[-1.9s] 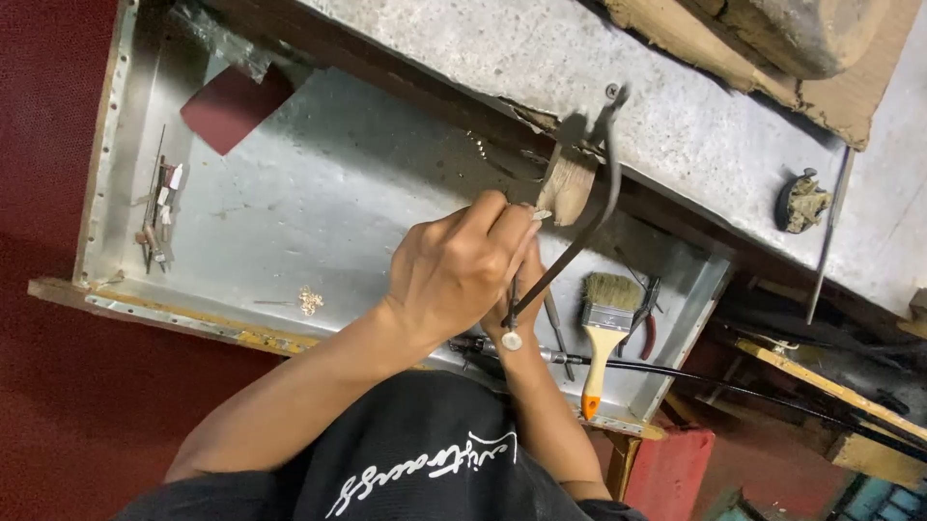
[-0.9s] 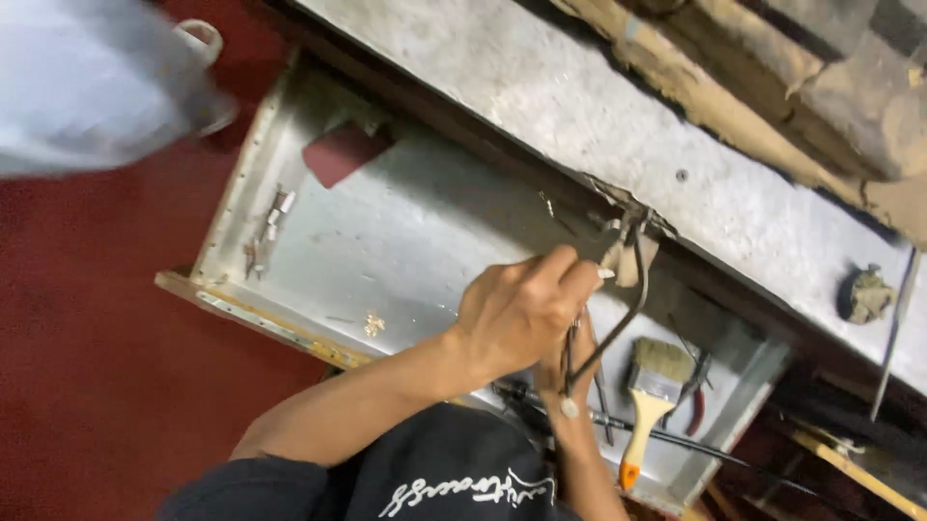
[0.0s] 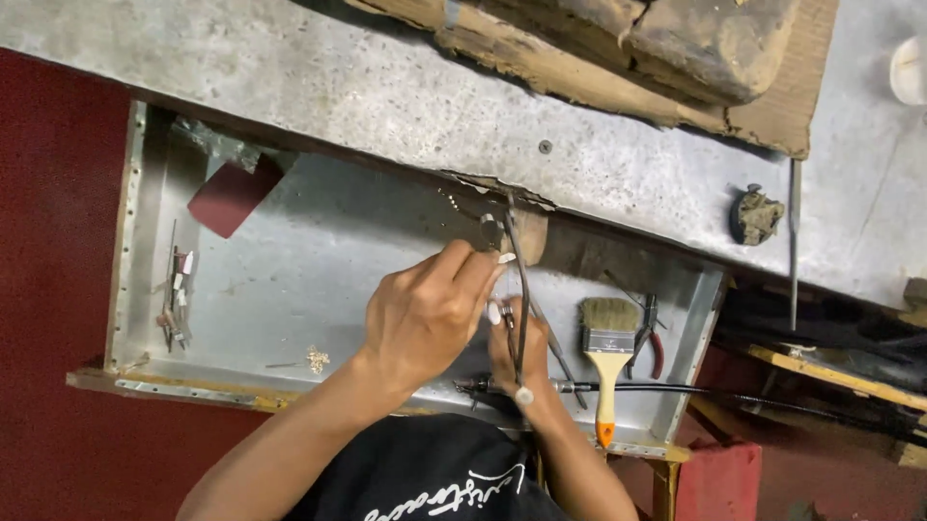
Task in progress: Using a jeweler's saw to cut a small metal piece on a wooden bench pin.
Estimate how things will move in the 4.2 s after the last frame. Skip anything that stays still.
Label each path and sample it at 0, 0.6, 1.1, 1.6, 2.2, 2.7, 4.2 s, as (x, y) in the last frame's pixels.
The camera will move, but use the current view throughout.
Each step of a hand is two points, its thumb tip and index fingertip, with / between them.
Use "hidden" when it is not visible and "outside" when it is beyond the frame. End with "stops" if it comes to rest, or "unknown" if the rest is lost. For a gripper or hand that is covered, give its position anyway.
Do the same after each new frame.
jeweler's saw: (523, 301) (524, 302) (533, 304) (534, 318) (540, 272) (533, 301) (532, 315)
left hand: (491, 266)/(481, 279) (478, 265)/(487, 264) (466, 260)/(489, 254) (470, 259)/(489, 264) (469, 267)/(488, 266) (473, 260)/(482, 265) (473, 260)/(485, 255)
right hand: (500, 310)/(499, 315) (501, 310)/(498, 319) (498, 303)/(491, 310) (498, 318)/(493, 336) (500, 272)/(500, 293) (502, 309)/(497, 328) (504, 313)/(503, 330)

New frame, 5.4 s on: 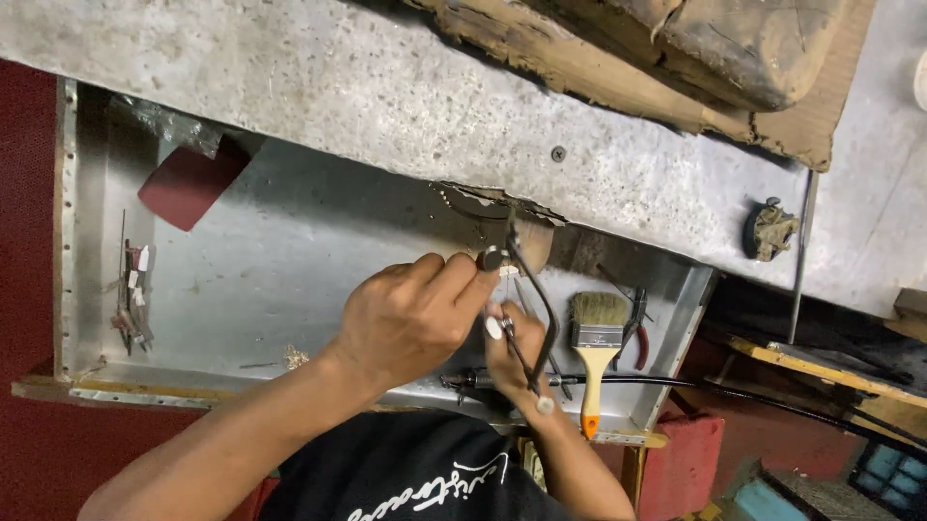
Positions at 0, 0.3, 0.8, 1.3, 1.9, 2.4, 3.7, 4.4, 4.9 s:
jeweler's saw: (547, 316) (551, 293) (544, 310) (543, 308) (536, 290) (534, 309) (534, 316) (531, 291) (514, 316)
left hand: (468, 274)/(478, 276) (456, 275)/(483, 265) (480, 273)/(478, 275) (478, 269)/(478, 268) (469, 258)/(493, 255) (469, 265)/(473, 268) stops
right hand: (491, 304)/(494, 334) (493, 271)/(499, 305) (495, 297)/(500, 331) (495, 296)/(505, 325) (484, 274)/(487, 297) (496, 297)/(498, 325) (506, 303)/(512, 335) (496, 284)/(495, 298) (499, 312)/(498, 321)

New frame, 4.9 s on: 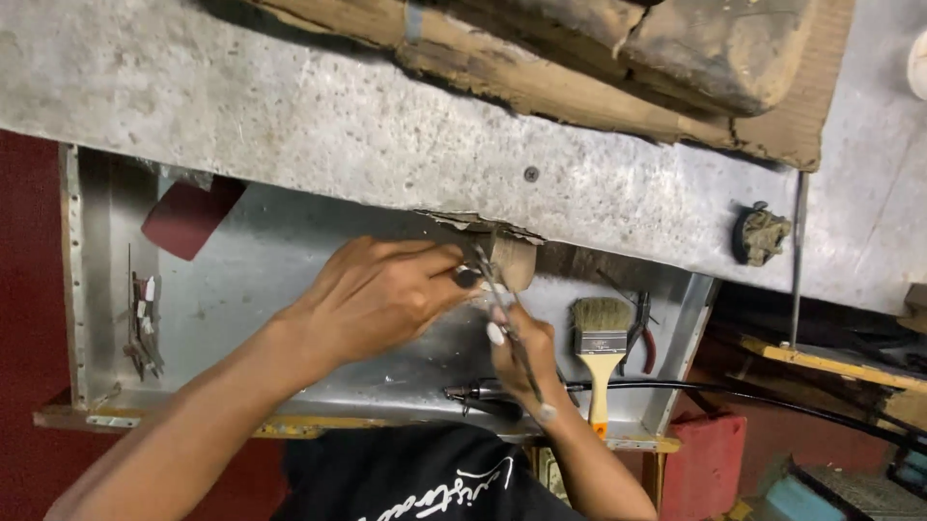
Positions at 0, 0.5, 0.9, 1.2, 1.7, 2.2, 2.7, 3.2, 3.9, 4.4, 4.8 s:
jeweler's saw: (510, 326) (513, 330) (501, 324) (503, 336) (508, 329) (515, 328) (492, 314) (512, 333) (489, 312) (509, 327) (515, 329)
left hand: (469, 292)/(455, 292) (466, 292)/(442, 299) (467, 294)/(444, 298) (464, 294)/(436, 301) (464, 292)/(436, 300) (473, 290)/(455, 292) (467, 292)/(460, 294) (464, 293)/(447, 293) (464, 293)/(458, 297) (462, 289)/(453, 290) (460, 289)/(444, 294)
right hand: (495, 323)/(495, 332) (500, 320)/(503, 341) (494, 311)/(501, 336) (496, 317)/(501, 336) (498, 315)/(505, 336) (506, 307)/(514, 340) (497, 302)/(498, 316) (506, 314)/(507, 342) (491, 306)/(490, 315) (511, 312)/(512, 341) (511, 316)/(511, 340)

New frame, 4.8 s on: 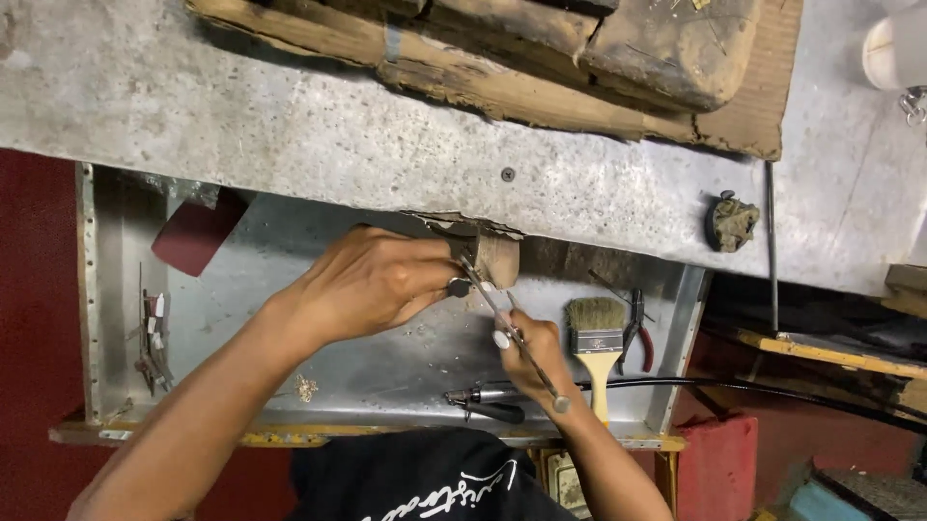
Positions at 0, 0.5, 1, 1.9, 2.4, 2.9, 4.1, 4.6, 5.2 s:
jeweler's saw: (510, 330) (490, 309) (456, 286) (466, 296) (490, 305) (503, 319) (556, 317) (612, 387) (539, 354)
small metal piece: (485, 287) (483, 284) (479, 285) (481, 286) (483, 286) (480, 288) (377, 313) hidden hidden
left hand: (449, 288)/(434, 294) (453, 288)/(434, 294) (456, 290)/(443, 296) (455, 289)/(442, 296) (460, 289)/(433, 294) (457, 291)/(432, 296) (367, 325)/(374, 314) (367, 341)/(345, 333) (417, 434)/(421, 480)
right hand: (505, 317)/(507, 342) (493, 306)/(499, 330) (485, 292)/(496, 318) (482, 293)/(496, 315) (500, 312)/(502, 329) (510, 322)/(513, 348) (515, 341)/(518, 364) (553, 505)/(541, 502) (482, 425)/(439, 446)

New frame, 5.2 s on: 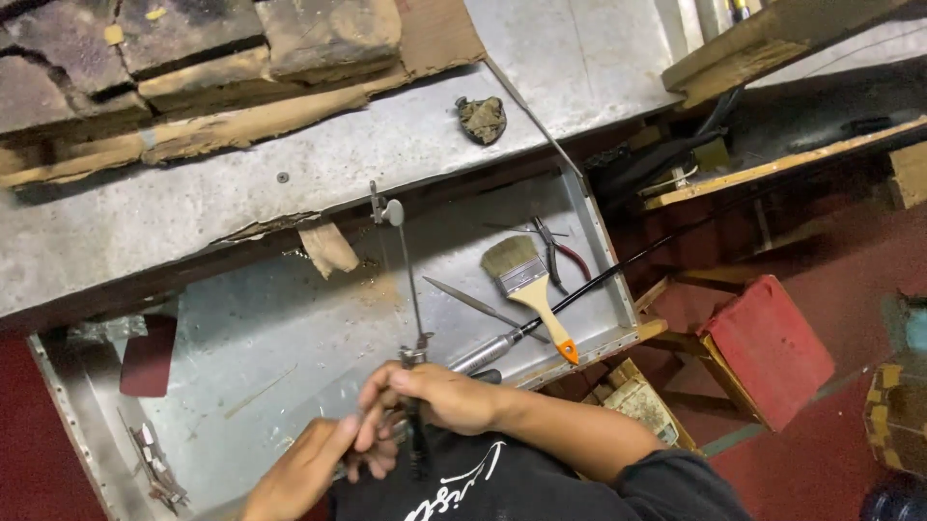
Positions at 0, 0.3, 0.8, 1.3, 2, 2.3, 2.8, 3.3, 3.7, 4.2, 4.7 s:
jeweler's saw: (413, 297) (402, 292) (380, 286) (387, 293) (409, 316) (422, 308) (433, 296) (448, 286) (446, 274) (447, 285) (447, 285)
paintbrush with orange-tipped handle: (529, 287) (529, 287) (541, 270) (539, 287) (547, 270) stops
left hand: (358, 416)/(396, 460) (395, 416)/(406, 408) (371, 405)/(364, 380) (376, 416)/(379, 391) (381, 438)/(373, 411) (407, 436)/(405, 407) (491, 456)/(492, 420) (498, 430)/(487, 421) (471, 323)/(468, 333) (447, 291)/(431, 312) (376, 198)/(370, 222)
right hand: (389, 375)/(365, 411) (378, 379)/(339, 358) (550, 305)/(550, 259) (571, 307)/(548, 280) (491, 308)/(484, 310) (489, 269)/(490, 273) (434, 213)/(444, 183) (494, 339)/(496, 331) (495, 341)/(519, 335) (511, 342)/(494, 322) (497, 323)/(494, 314)

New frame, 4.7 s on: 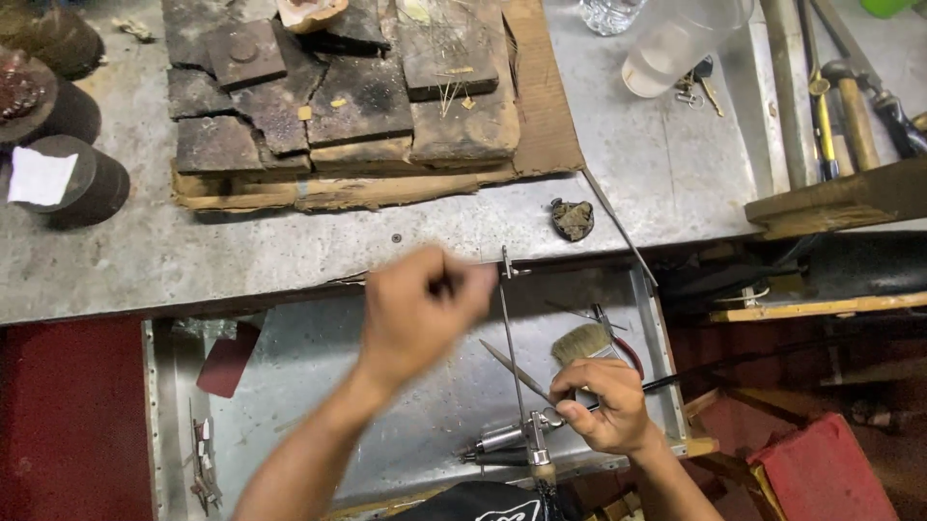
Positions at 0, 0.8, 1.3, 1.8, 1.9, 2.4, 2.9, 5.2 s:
thin replacement saw blade: hidden hidden (898, 408) (898, 408) (898, 408) (742, 267) (675, 207) (747, 199)
left hand: (483, 276)/(472, 293) (434, 379)/(436, 368) (438, 410)/(447, 388) (477, 411)/(491, 378) (474, 403)/(488, 401) (430, 370)/(447, 361) (458, 384)/(463, 361) (422, 389)/(425, 387)
right hand: (560, 406)/(555, 395) (706, 251)/(709, 238) (670, 245)/(680, 214) (570, 453)/(553, 421) (563, 449)/(544, 413) (725, 440)/(716, 437) (690, 240)/(703, 237) outside

